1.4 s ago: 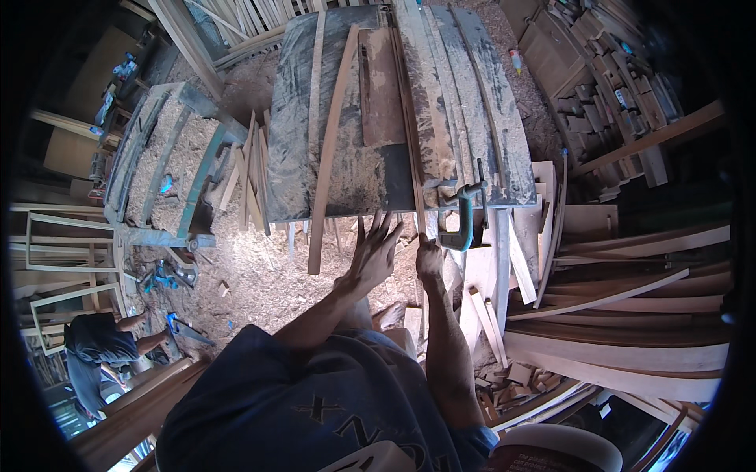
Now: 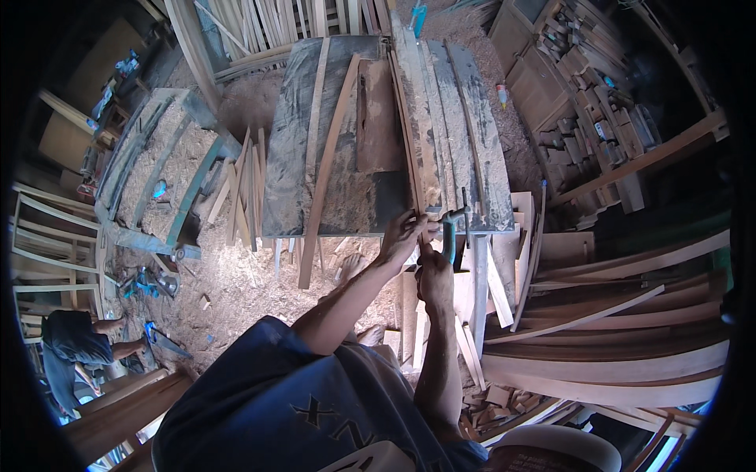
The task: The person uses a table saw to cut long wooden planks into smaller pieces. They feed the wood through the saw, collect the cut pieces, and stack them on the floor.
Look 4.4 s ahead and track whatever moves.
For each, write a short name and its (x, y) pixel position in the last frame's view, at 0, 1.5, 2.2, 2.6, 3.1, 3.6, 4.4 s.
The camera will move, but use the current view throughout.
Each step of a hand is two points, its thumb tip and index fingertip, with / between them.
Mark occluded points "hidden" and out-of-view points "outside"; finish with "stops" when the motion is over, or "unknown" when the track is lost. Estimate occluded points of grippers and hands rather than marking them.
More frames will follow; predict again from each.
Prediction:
long narrow brown wood strip: (409, 144) (470, 117) (473, 116) (532, 120) (470, 196) (461, 140) (461, 140)
thin flexible pale wood sliver: hidden (214, 85) (235, 88) (388, 104) (526, 177) (524, 352) outside
left hand: (425, 214)/(429, 215) (262, 227)/(264, 212) (270, 221)/(273, 207) (389, 219)/(393, 194) (459, 292)/(472, 283) (368, 287)/(401, 286) outside
right hand: (427, 244)/(417, 264) (481, 177)/(483, 184) (494, 184)/(494, 190) (521, 239)/(513, 243) (470, 282)/(472, 281) (535, 363)/(556, 347) outside

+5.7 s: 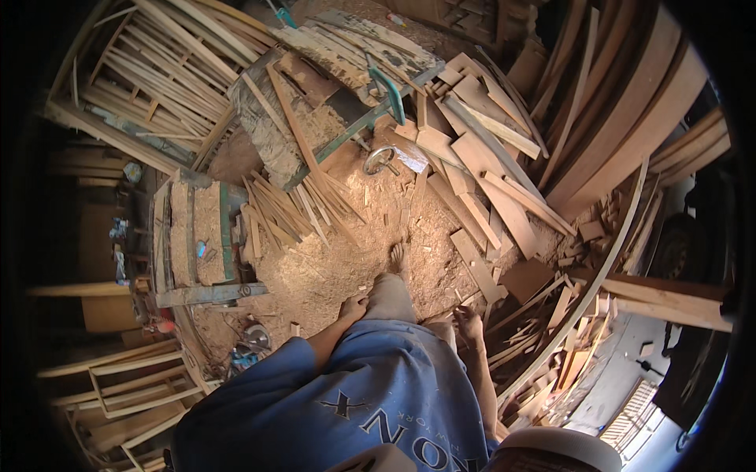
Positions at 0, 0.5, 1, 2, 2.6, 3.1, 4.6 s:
dusty narrow wood strip: (367, 35) (367, 35) (367, 35) (359, 26) (336, 78) (371, 133) (377, 120)
left hand: (369, 299)/(367, 296) (347, 288)/(352, 293) (363, 302)/(367, 304) (366, 294)/(368, 292) (345, 87)/(345, 86) (399, 159)/(406, 156) (406, 144)/(387, 135)
right hand: (457, 310)/(461, 308) (483, 152)/(483, 155) (448, 66)/(453, 61) (432, 35)/(427, 39) (444, 184)/(437, 164) (479, 235)/(478, 221) (457, 206)/(452, 209)

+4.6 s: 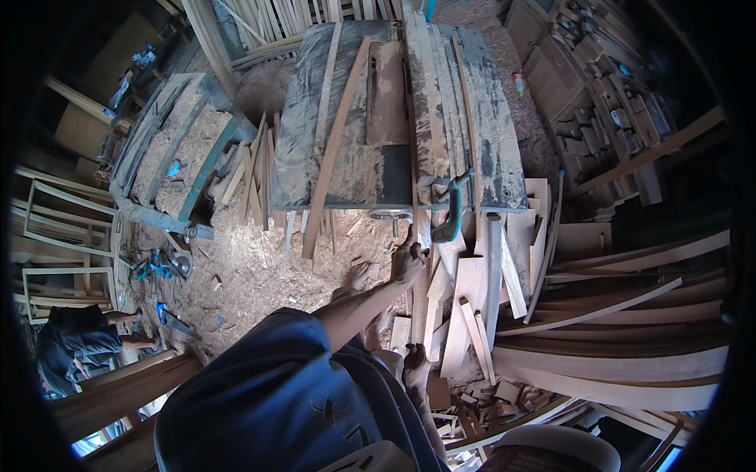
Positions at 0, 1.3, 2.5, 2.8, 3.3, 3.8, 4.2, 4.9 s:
dusty narrow wood strip: (415, 218) (493, 249) hidden hidden hidden hidden (466, 132) (469, 109)
weathered gray and brown wood plank: hidden hidden (276, 181) (276, 181) (261, 178) (234, 175) (273, 104) (375, 274)
left hand: (421, 252)/(412, 226) (452, 396)/(466, 379) (286, 302)/(284, 302) (279, 232)/(270, 235) (262, 217)/(268, 216) (241, 235)/(245, 231) (242, 254)/(237, 242) (277, 163)/(291, 157)
right hand: (413, 350)/(408, 345) (436, 423)/(437, 423) (400, 319)/(403, 321) (324, 301)/(329, 302) (304, 293)/(309, 291) (331, 349)/(336, 337) (343, 297)/(333, 272) (457, 388)/(456, 388)

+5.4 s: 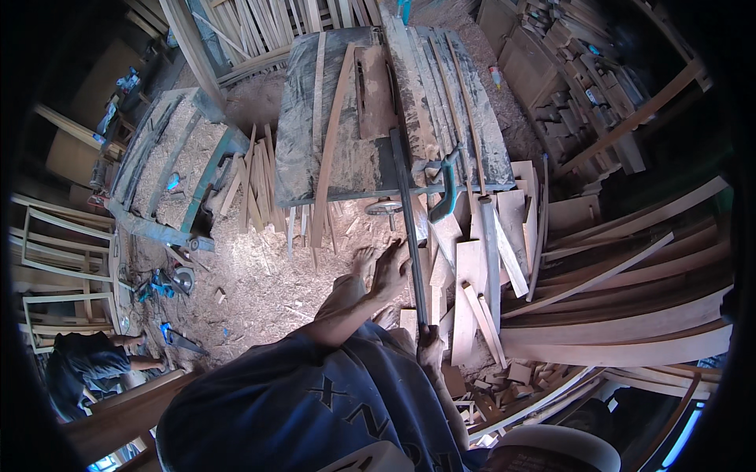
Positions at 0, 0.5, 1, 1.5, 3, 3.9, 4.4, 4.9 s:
weathered gray and brown wood plank: (410, 230) (412, 210) (410, 195) (407, 166) (401, 123) (398, 112) (398, 108) (400, 101)
left hand: (408, 258)/(403, 238) (420, 246)/(413, 223) (416, 232)/(410, 209) (414, 209)/(407, 190) (409, 194)/(405, 175) (405, 188)/(406, 168) (398, 194)/(406, 170) (406, 173)/(412, 148)
right hand: (424, 328)/(425, 330) (424, 308)/(425, 313) (419, 295)/(421, 300) (418, 271)/(418, 279) (408, 207)/(413, 209) (410, 189)/(407, 210) (412, 184)/(406, 202) (424, 165)/(416, 182)

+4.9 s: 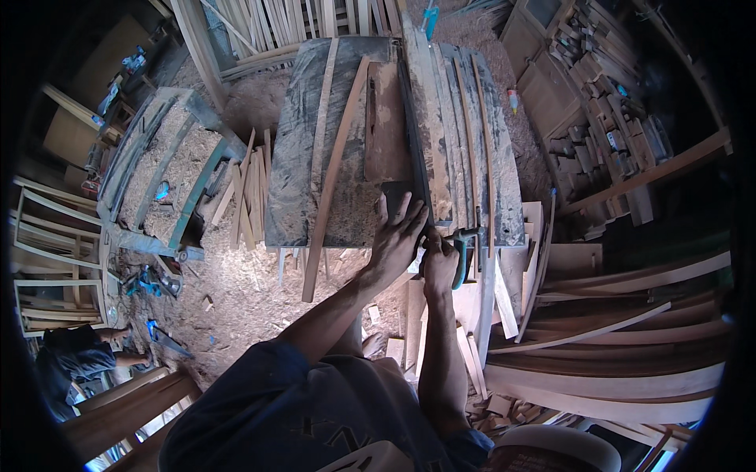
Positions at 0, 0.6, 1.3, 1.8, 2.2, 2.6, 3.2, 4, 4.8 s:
weathered gray and brown wood plank: (415, 142) (374, 232) (402, 227) (406, 285) (411, 267) (413, 253) (411, 220) (412, 197) (410, 169)
left hand: (412, 234)/(423, 207) (330, 160)/(337, 136) (410, 264)/(412, 252) (412, 330)/(401, 305) (415, 313)/(411, 285) (414, 298)/(411, 272) (410, 274)/(411, 248) (407, 267)/(413, 243) (405, 247)/(413, 221)
right hand: (434, 228)/(422, 245) (504, 380)/(490, 391) (398, 371)/(406, 362) (403, 386)/(401, 387) (415, 365)/(406, 374) (413, 353)/(405, 359) (415, 331)/(406, 346) (415, 305)/(407, 323) (414, 265)/(407, 282)

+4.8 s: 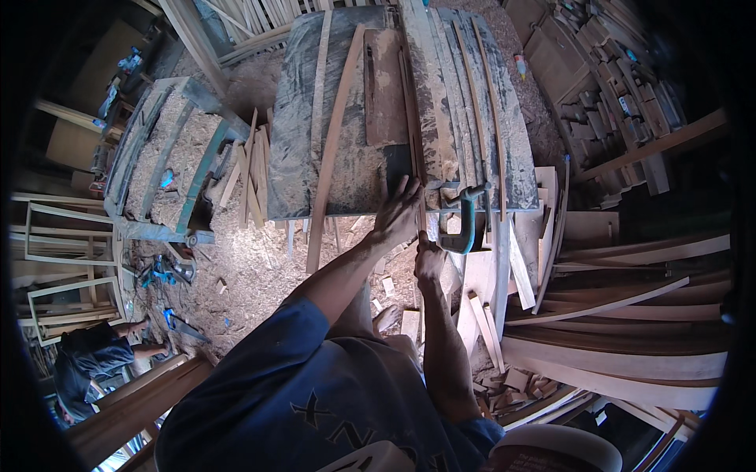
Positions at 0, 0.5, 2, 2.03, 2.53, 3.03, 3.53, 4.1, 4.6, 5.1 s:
weathered gray and brown wood plank: (413, 132) (413, 119) (411, 116) (411, 116) (412, 110) (414, 111) (434, 81) (498, 124) (488, 134) (485, 151)
thin flexible tan wood sliver: hidden hidden hidden hidden hidden hidden (421, 88) (319, 86) (314, 92) (555, 216)
left hand: (412, 213)/(419, 185) (408, 195)/(417, 172) (412, 193)/(417, 173) (412, 192)/(417, 172) (413, 182)/(416, 164) (418, 177)/(408, 169) (429, 164)/(434, 163) (309, 253)/(323, 259) (308, 263)/(323, 268) (399, 307)/(399, 308)
right hand: (423, 232)/(417, 250) (421, 213)/(417, 234) (423, 220)/(417, 236) (423, 220)/(417, 236) (423, 208)/(418, 227) (429, 202)/(417, 225) (441, 216)/(429, 234) (511, 217)/(508, 221) (503, 189)/(511, 201) (550, 329)/(573, 327)

